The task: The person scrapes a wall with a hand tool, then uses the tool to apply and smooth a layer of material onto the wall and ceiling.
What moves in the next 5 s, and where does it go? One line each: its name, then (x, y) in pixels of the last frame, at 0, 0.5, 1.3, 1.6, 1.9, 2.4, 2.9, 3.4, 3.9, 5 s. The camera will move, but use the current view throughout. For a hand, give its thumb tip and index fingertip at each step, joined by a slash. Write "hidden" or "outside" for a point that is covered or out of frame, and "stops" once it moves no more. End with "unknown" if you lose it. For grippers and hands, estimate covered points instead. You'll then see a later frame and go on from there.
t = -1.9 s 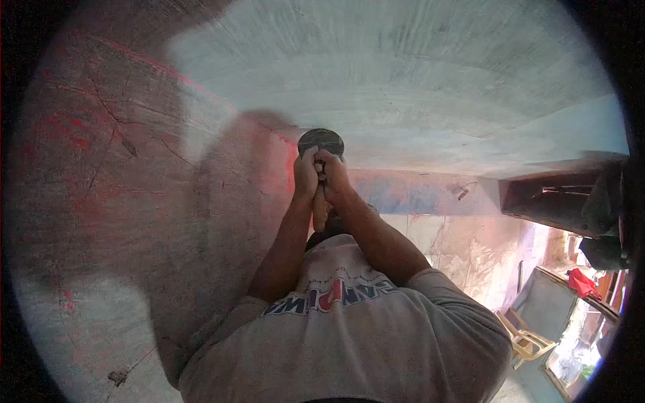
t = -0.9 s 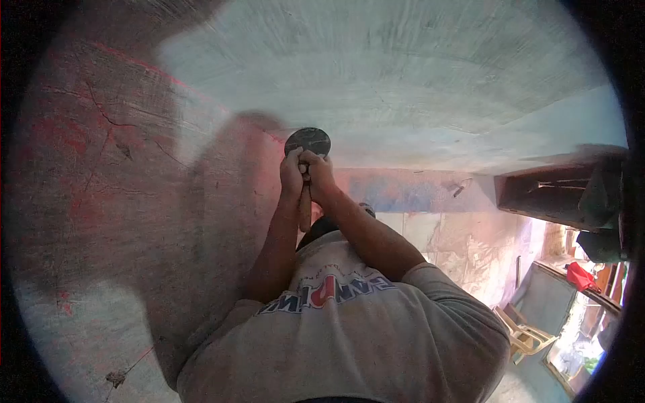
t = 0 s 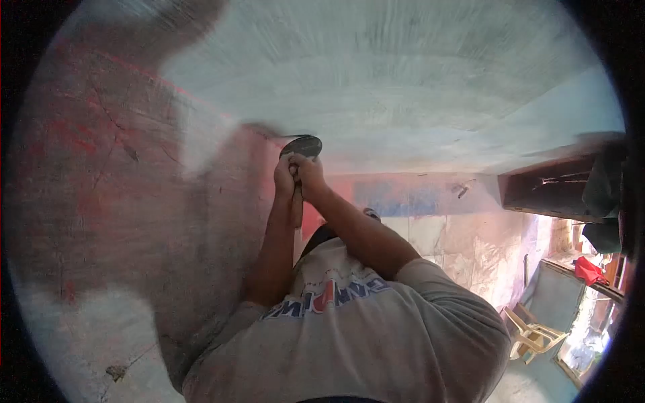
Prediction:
oval-bladed trowel with wooden handle: (301, 148) (292, 149) (295, 151) (296, 150) (296, 149) (314, 163) (339, 163) (358, 156) (337, 155) (317, 156)
left hand: (291, 144)/(296, 149) (275, 160)/(284, 163) (280, 157)/(288, 160) (279, 154)/(288, 156) (282, 151)/(289, 156) (303, 161)/(311, 160) (339, 163)/(323, 151) (375, 163)/(341, 146) (354, 163)/(321, 145) (336, 164)/(302, 148)
right hand: (292, 156)/(293, 157) (281, 159)/(280, 165) (285, 159)/(284, 164) (286, 157)/(286, 160) (287, 160)/(289, 164) (312, 164)/(311, 163) (351, 191)/(362, 164) (368, 183)/(369, 165) (344, 188)/(348, 167) (325, 186)/(328, 163)

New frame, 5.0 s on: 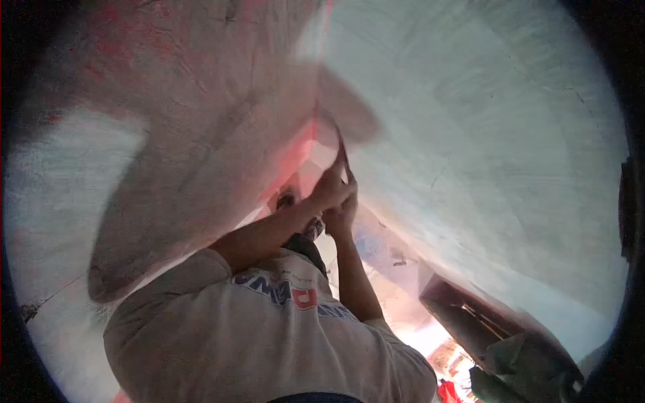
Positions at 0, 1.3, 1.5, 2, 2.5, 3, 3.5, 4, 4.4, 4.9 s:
oval-bladed trowel with wooden handle: (345, 159) (337, 149) (330, 141) (339, 147) (340, 142) (338, 142) (333, 136) (334, 133) (332, 131) (337, 135)
left hand: (353, 179)/(339, 141) (344, 171)/(335, 134) (338, 162)/(326, 127) (346, 164)/(340, 137) (349, 163)/(339, 126) (350, 161)/(341, 127) (342, 153)/(330, 118) (347, 151)/(336, 122) (345, 151)/(334, 124) (349, 162)/(334, 128)
right hand: (330, 189)/(346, 172) (321, 177)/(330, 172) (316, 168)/(327, 162) (324, 172)/(332, 166) (325, 173)/(338, 160) (327, 171)/(338, 157) (323, 163)/(330, 157) (325, 159)/(331, 157) (324, 157)/(331, 156) (327, 163)/(334, 164)

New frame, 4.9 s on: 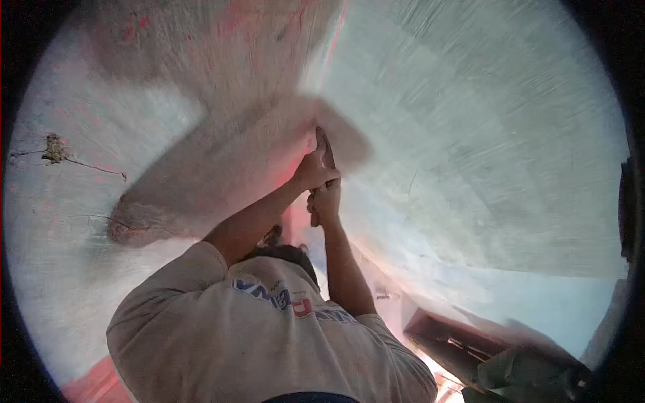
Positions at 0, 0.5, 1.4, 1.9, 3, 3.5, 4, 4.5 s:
oval-bladed trowel with wooden handle: (328, 153) (349, 177) (335, 173) (335, 172) (345, 189) (347, 188) (339, 176) (344, 181)
left hand: (337, 177)/(325, 150) (361, 193)/(342, 160) (343, 187)/(329, 154) (341, 191)/(325, 154) (349, 203)/(336, 165) (351, 206)/(337, 165) (345, 195)/(329, 157) (351, 200)/(338, 161)
right hand: (318, 175)/(324, 178) (338, 203)/(343, 194) (323, 195)/(335, 184) (324, 197)/(333, 191) (329, 208)/(342, 196) (332, 212)/(344, 201) (329, 199)/(341, 189) (330, 203)/(342, 194)

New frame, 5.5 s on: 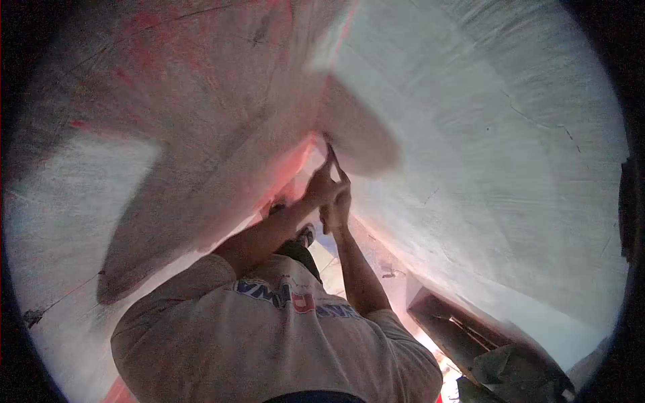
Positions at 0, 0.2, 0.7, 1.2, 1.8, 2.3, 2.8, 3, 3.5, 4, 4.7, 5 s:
oval-bladed trowel with wooden handle: (336, 165) (342, 169) (336, 157) (361, 188) (341, 168) (382, 214) (366, 203) (393, 280) (374, 335) (364, 336) (366, 331) (396, 311)
left hand: (348, 183)/(330, 145) (349, 187)/(331, 148) (348, 180)/(328, 142) (370, 212)/(350, 165) (354, 189)/(330, 151) (388, 235)/(377, 193) (316, 154)/(310, 148) (316, 113)/(315, 115) (347, 137)/(344, 131) (367, 150)/(375, 145) (310, 182)/(308, 185) (334, 192)/(335, 191)
right hand: (326, 186)/(340, 171) (331, 194)/(344, 178) (328, 184)/(338, 169) (353, 214)/(358, 202) (339, 187)/(346, 173) (374, 241)/(384, 224) (363, 229)/(367, 210) (383, 294)/(391, 283) (362, 345)/(369, 340) (352, 343)/(359, 340) (364, 334)/(361, 332) (399, 319)/(396, 312)

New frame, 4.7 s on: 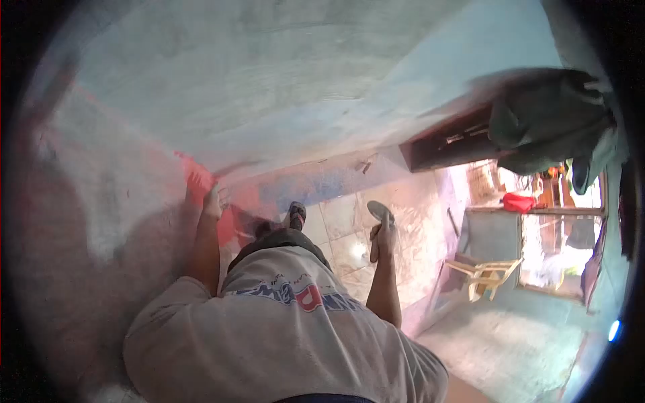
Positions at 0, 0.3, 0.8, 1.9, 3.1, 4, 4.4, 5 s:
oval-bladed trowel with wooden handle: (380, 214) (371, 173) (378, 111) (375, 108) (369, 114) (373, 112) (362, 118) (363, 118)
left hand: (218, 181)/(222, 184) (230, 164)/(235, 164) (376, 107)/(380, 122) (365, 111)/(371, 115) (356, 116)/(363, 120) (360, 113)/(373, 123) (350, 119)/(360, 123) (350, 117)/(358, 123)
right hand: (380, 216)/(379, 218) (381, 175)/(373, 174) (376, 111)/(372, 113) (377, 114)/(380, 117) (369, 119)/(374, 123) (374, 117)/(377, 127) (364, 119)/(365, 127) (363, 120)/(363, 125)

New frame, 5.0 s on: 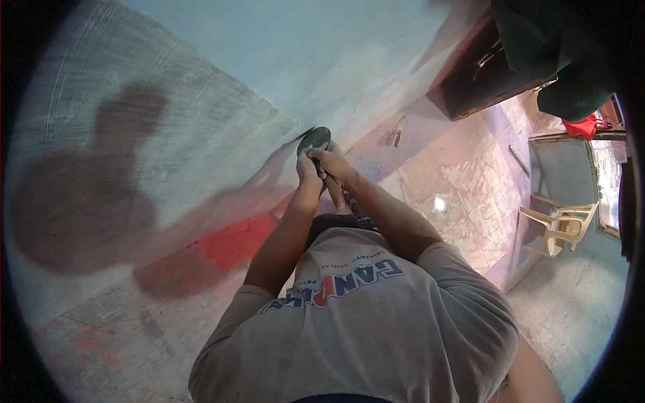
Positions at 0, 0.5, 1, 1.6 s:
left hand: (305, 144)/(316, 148) (303, 147)/(316, 144) (301, 152)/(316, 156) (54, 205)/(38, 204)

